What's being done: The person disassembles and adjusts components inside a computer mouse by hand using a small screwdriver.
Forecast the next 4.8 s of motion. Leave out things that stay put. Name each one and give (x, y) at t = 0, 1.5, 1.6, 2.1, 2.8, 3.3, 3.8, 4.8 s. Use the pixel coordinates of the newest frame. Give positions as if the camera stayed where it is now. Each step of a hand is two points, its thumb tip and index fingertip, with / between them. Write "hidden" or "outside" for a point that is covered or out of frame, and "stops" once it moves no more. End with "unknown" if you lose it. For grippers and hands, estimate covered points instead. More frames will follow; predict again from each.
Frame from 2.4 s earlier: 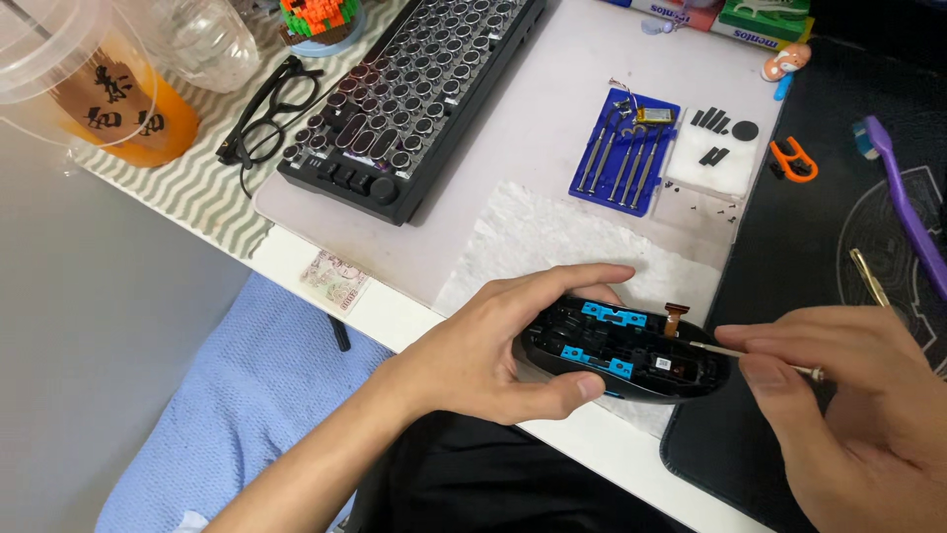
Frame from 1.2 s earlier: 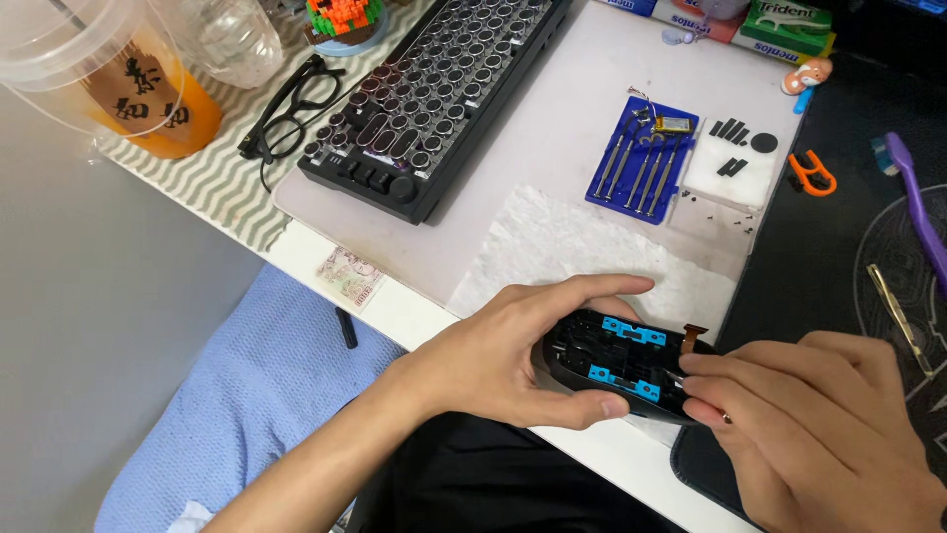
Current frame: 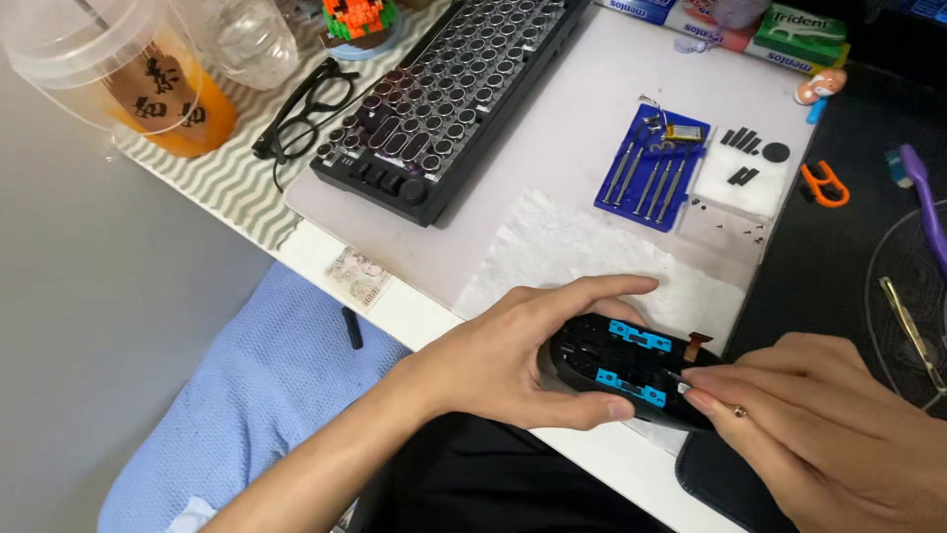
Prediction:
black mouse shell with blue inner parts: (636, 370) (640, 369) (642, 367) (650, 353) (653, 349) (651, 351) (646, 353) (625, 326)
small silver screwdriver: (707, 395) (715, 383) (718, 380) (715, 380) (758, 357) (732, 378) (705, 384) hidden
left hand: (622, 412)/(654, 282) (628, 411)/(656, 280) (628, 410)/(656, 279) (632, 402)/(655, 267) (629, 391)/(650, 263) (630, 398)/(651, 262) (631, 407)/(654, 267) (616, 379)/(623, 263)
right hand: (703, 413)/(694, 375) (703, 377)/(696, 376) (707, 376)/(696, 372) (693, 368)/(708, 365) (771, 345)/(744, 343) (746, 362)/(728, 363) (697, 380)/(691, 371) (809, 306)/(833, 297)

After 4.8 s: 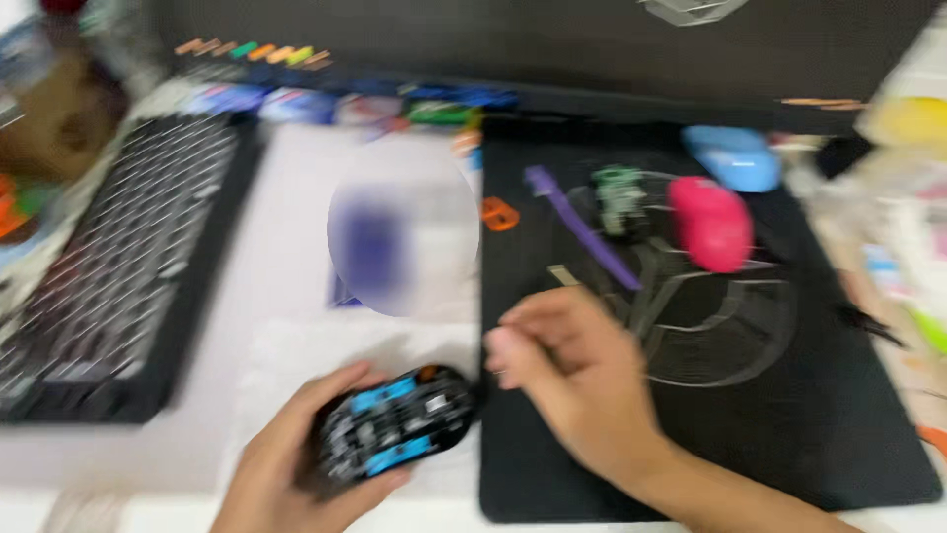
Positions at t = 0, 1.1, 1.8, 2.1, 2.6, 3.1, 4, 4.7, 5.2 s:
black mouse shell with blue inner parts: (394, 423) (409, 433) (413, 414) (413, 414) (414, 413) (410, 413) stops
small silver screwdriver: hidden (484, 273) (488, 266) (486, 267) (485, 266) (488, 268) (496, 269) (513, 271) (520, 266)
left hand: (407, 475)/(368, 369) (417, 479)/(390, 376) (419, 459)/(397, 367) (418, 457)/(396, 369) (418, 456)/(395, 366) (416, 462)/(393, 369) stops
right hand: (498, 344)/(509, 328) (499, 253)/(523, 266) (494, 257)/(510, 261) (490, 259)/(505, 262) (488, 260)/(505, 265) (492, 259)/(507, 263) (497, 256)/(514, 256) (511, 255)/(532, 260) (518, 248)/(542, 254)

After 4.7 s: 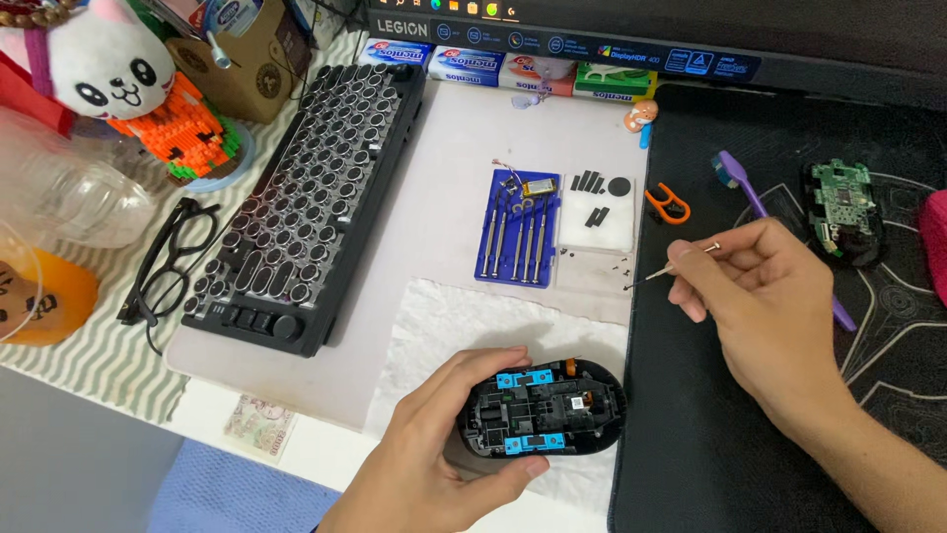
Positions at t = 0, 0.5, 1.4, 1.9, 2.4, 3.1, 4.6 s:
black mouse shell with blue inner parts: (542, 410) (542, 410) (541, 427) (539, 429) (545, 430) (545, 421) (545, 421)
small silver screwdriver: (672, 266) (679, 261) (690, 311) (716, 382) (753, 417) (644, 312) (641, 334)
left hand: (542, 463)/(531, 358) (541, 465)/(530, 358) (540, 476)/(531, 367) (542, 480)/(539, 370) (543, 480)/(540, 371) (559, 357)/(555, 332) (565, 362)/(565, 356)
right hand: (672, 248)/(701, 258) (682, 241)/(712, 253) (689, 286)/(713, 301) (719, 407)/(715, 395) (752, 430)/(779, 445) (669, 299)/(679, 317) (655, 327)/(673, 340)

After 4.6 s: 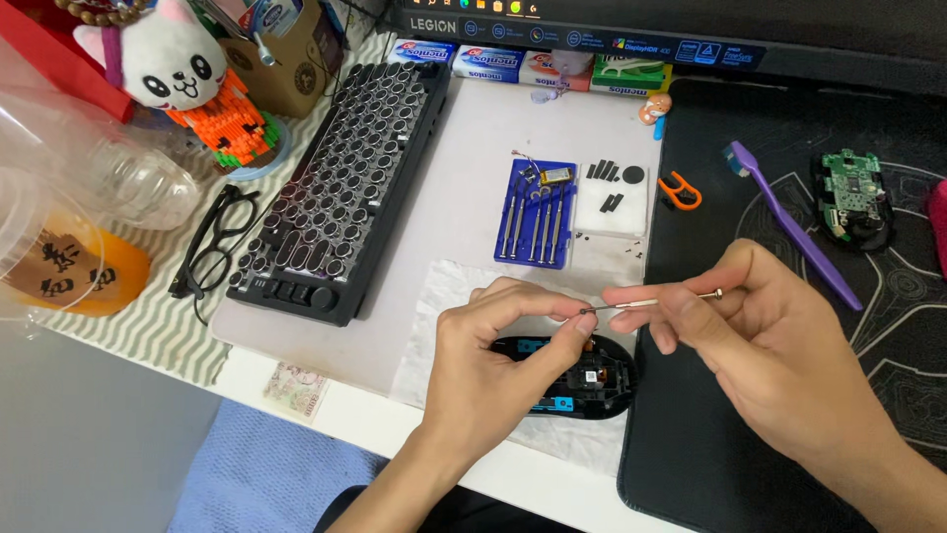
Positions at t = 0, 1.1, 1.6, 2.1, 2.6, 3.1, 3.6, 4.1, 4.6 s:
black mouse shell with blue inner parts: (565, 378) (565, 378) (562, 374) (565, 383) (563, 382) (565, 377) (572, 378) (601, 438) (603, 441)
small silver screwdriver: (658, 302) (634, 329) (668, 343) (656, 369) (651, 376) (665, 381) (711, 293) (672, 332) (676, 334)
left hand: (588, 323)/(588, 317) (584, 343)/(581, 322) (564, 428)/(562, 316) (576, 429)/(558, 341) (576, 428)/(555, 340) (577, 424)/(556, 338) (590, 427)/(568, 333) (620, 485)/(610, 402) (622, 485)/(610, 398)
right hand: (672, 295)/(688, 307) (631, 347)/(643, 323) (654, 351)/(670, 336) (647, 372)/(670, 363) (642, 380)/(659, 370) (662, 379)/(687, 369) (710, 304)/(742, 307) (657, 336)/(664, 325) (660, 335)/(671, 322)

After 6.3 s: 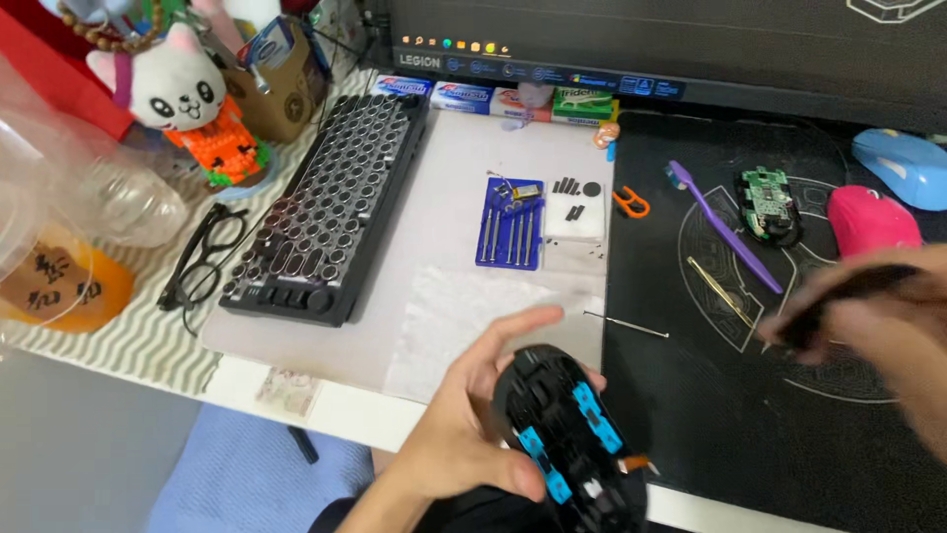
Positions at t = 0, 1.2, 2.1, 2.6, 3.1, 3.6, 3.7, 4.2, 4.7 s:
black mouse shell with blue inner parts: (570, 441) (544, 465) (544, 461) (550, 468) (564, 502) (557, 441) (552, 436) (541, 440) (536, 457)
black mouse button cover: (840, 301) (546, 448) (551, 445) (552, 451) (555, 481) hidden hidden hidden hidden
left hand: (534, 493)/(558, 312) (566, 529)/(595, 448) (569, 521)/(587, 449) (577, 519)/(606, 446) outside/(588, 487) (550, 413)/(592, 406) (539, 375)/(592, 374) (522, 351)/(612, 397) (547, 364)/(608, 447)
right hand: (799, 308)/(807, 247) (626, 473)/(574, 433) (620, 468)/(557, 435) (615, 467)/(557, 435) (621, 520)/(558, 479) (608, 373)/(558, 358) (602, 357)/(551, 316) (601, 339)/(548, 340) (596, 339)/(553, 328)

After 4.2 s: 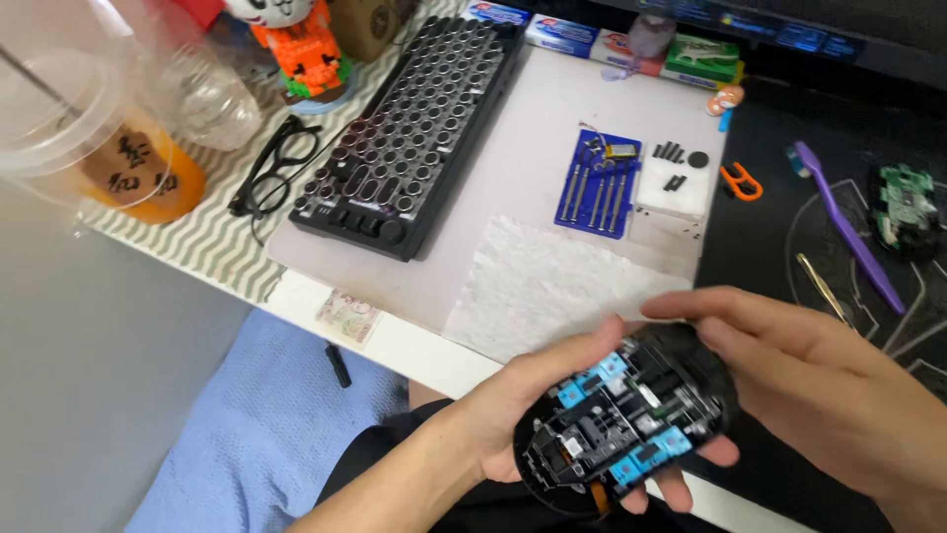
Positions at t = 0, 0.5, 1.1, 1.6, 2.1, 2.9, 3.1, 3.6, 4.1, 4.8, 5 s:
black mouse shell with blue inner parts: (621, 419) (613, 435) (597, 345) (589, 283) (600, 298) (642, 284) (642, 284) (642, 284) (642, 284) (642, 284) (603, 294)
small silver screwdriver: (713, 313) (713, 313) (713, 313) (713, 313) (722, 303) (724, 343) (728, 343) (737, 339) (769, 352) (792, 337) (791, 334)
left hand: (619, 321)/(717, 390) (646, 341)/(703, 442) (573, 315)/(599, 236) (592, 339)/(571, 239) (592, 346)/(587, 252) (692, 312)/(683, 302) (687, 315)/(687, 305) (684, 327)/(689, 317) (706, 336)/(701, 332) (621, 321)/(607, 234) (581, 304)/(587, 265)
right hand: (707, 326)/(637, 316) (705, 324)/(645, 304) (712, 322)/(663, 262) (734, 315)/(726, 295) (741, 321)/(731, 321) (738, 353)/(737, 361) (736, 355)/(736, 357) (744, 340)/(747, 336) (762, 348)/(751, 344) (796, 336)/(775, 330) (797, 332)/(776, 327)

